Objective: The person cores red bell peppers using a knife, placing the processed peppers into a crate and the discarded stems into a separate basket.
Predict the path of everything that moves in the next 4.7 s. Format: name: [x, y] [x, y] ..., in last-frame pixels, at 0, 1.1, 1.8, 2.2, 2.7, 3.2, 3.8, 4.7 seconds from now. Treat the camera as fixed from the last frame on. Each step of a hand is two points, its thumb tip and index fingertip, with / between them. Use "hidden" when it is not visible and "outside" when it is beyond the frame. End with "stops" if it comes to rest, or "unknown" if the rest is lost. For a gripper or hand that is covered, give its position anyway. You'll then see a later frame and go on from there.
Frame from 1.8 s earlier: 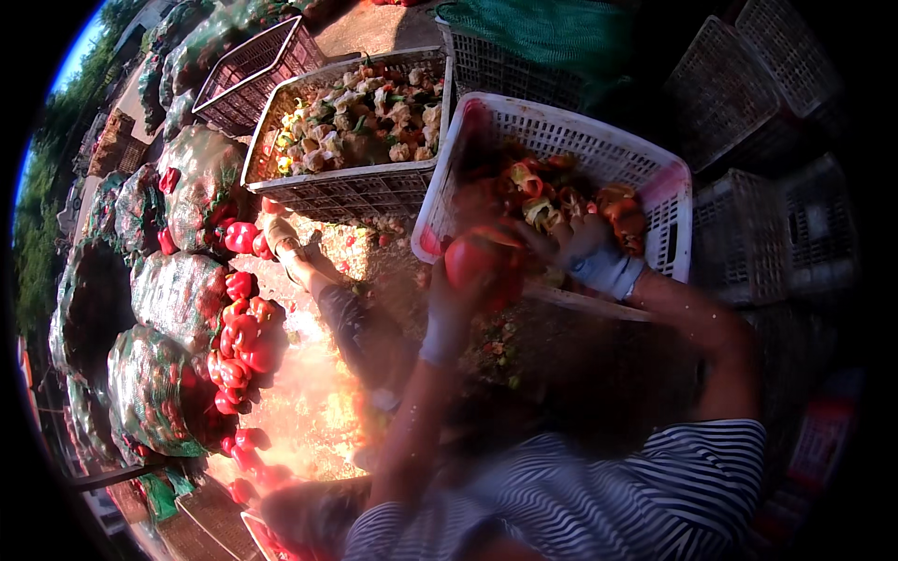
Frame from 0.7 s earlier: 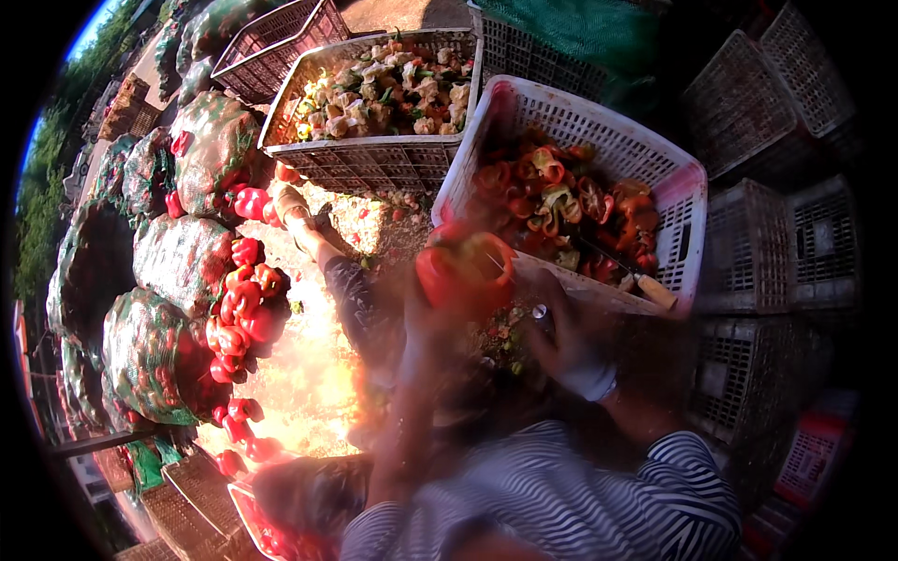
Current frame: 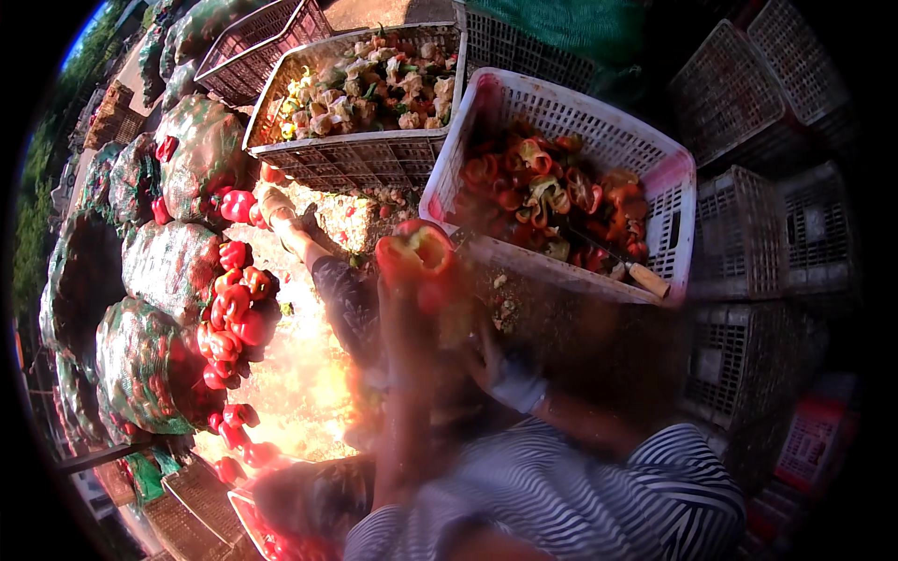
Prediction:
red bell pepper: [417, 258] [362, 313] [337, 325] [295, 382] [319, 414] [330, 421] [321, 426] [316, 400]
curved-blade knife: hidden [481, 203] [369, 310] [276, 339] [300, 380] [304, 391] [273, 345] [298, 423]
left hand: [407, 262]/[418, 237] [348, 316]/[354, 306] [335, 335]/[333, 311] [295, 395]/[277, 372] [312, 429]/[306, 405] [320, 436]/[322, 413] [307, 454]/[313, 426] [311, 440]/[320, 412]
right hand: [469, 355]/[478, 301] [463, 232]/[476, 201] [355, 339]/[364, 285] [317, 379]/[305, 364] [333, 399]/[320, 380] [345, 398]/[334, 395] [309, 390]/[286, 351] [315, 451]/[319, 440]

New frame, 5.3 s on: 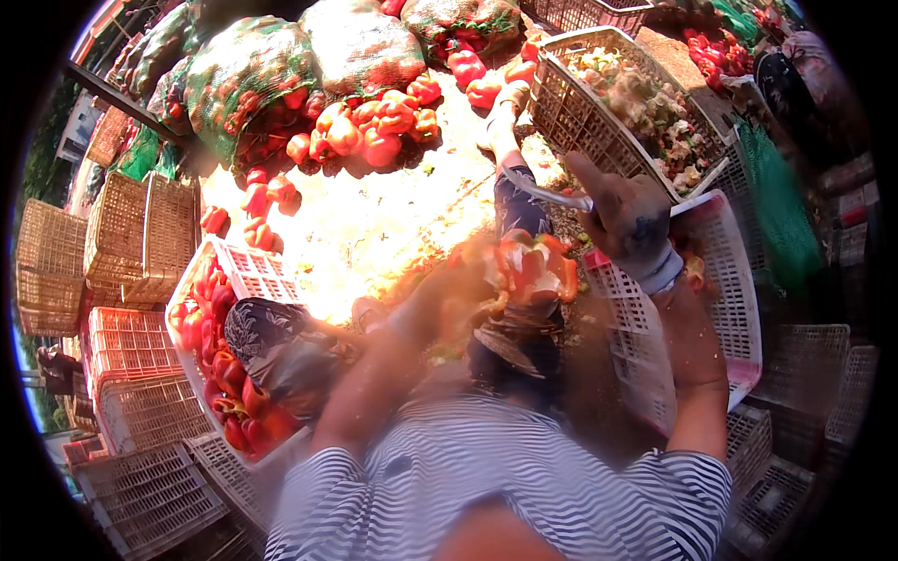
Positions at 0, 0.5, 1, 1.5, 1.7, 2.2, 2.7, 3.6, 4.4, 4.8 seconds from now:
red bell pepper: [522, 273] [627, 348] [659, 344] [678, 346] [675, 343] [670, 329] [679, 318] [672, 298] [123, 358] [226, 361]
curved-blade knife: [547, 195] [625, 340] [659, 351] hidden hidden hidden [730, 287] [762, 297] [595, 172] [569, 198]
left hand: [472, 274]/[494, 261] [626, 362]/[646, 346] [657, 353]/[670, 334] [677, 356]/[683, 352] [682, 354]/[684, 352] [678, 337]/[680, 330] [681, 320]/[688, 309] [646, 266]/[659, 276] [132, 375]/[119, 358] [228, 365]/[227, 355]
right hand: [583, 201]/[569, 157] [662, 341]/[654, 307] [669, 346]/[684, 317] [690, 354]/[705, 327] [681, 350]/[707, 315] [691, 332]/[700, 295] [716, 322]/[720, 291] [739, 300]/[744, 289] [577, 210]/[577, 187] [549, 222]/[547, 195]

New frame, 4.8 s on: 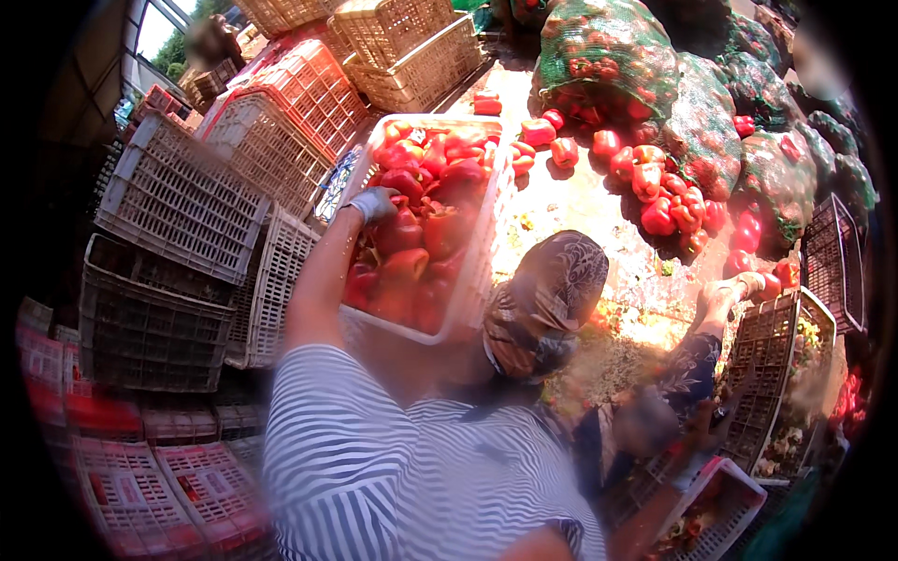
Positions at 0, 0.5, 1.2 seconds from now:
curved-blade knife: [730, 407] [693, 369] [641, 321]
left hand: [397, 209]/[401, 201] [384, 220]/[386, 200] [518, 168]/[525, 151]
right hand: [708, 405]/[722, 389] [694, 382]/[709, 364] [628, 331]/[639, 315]

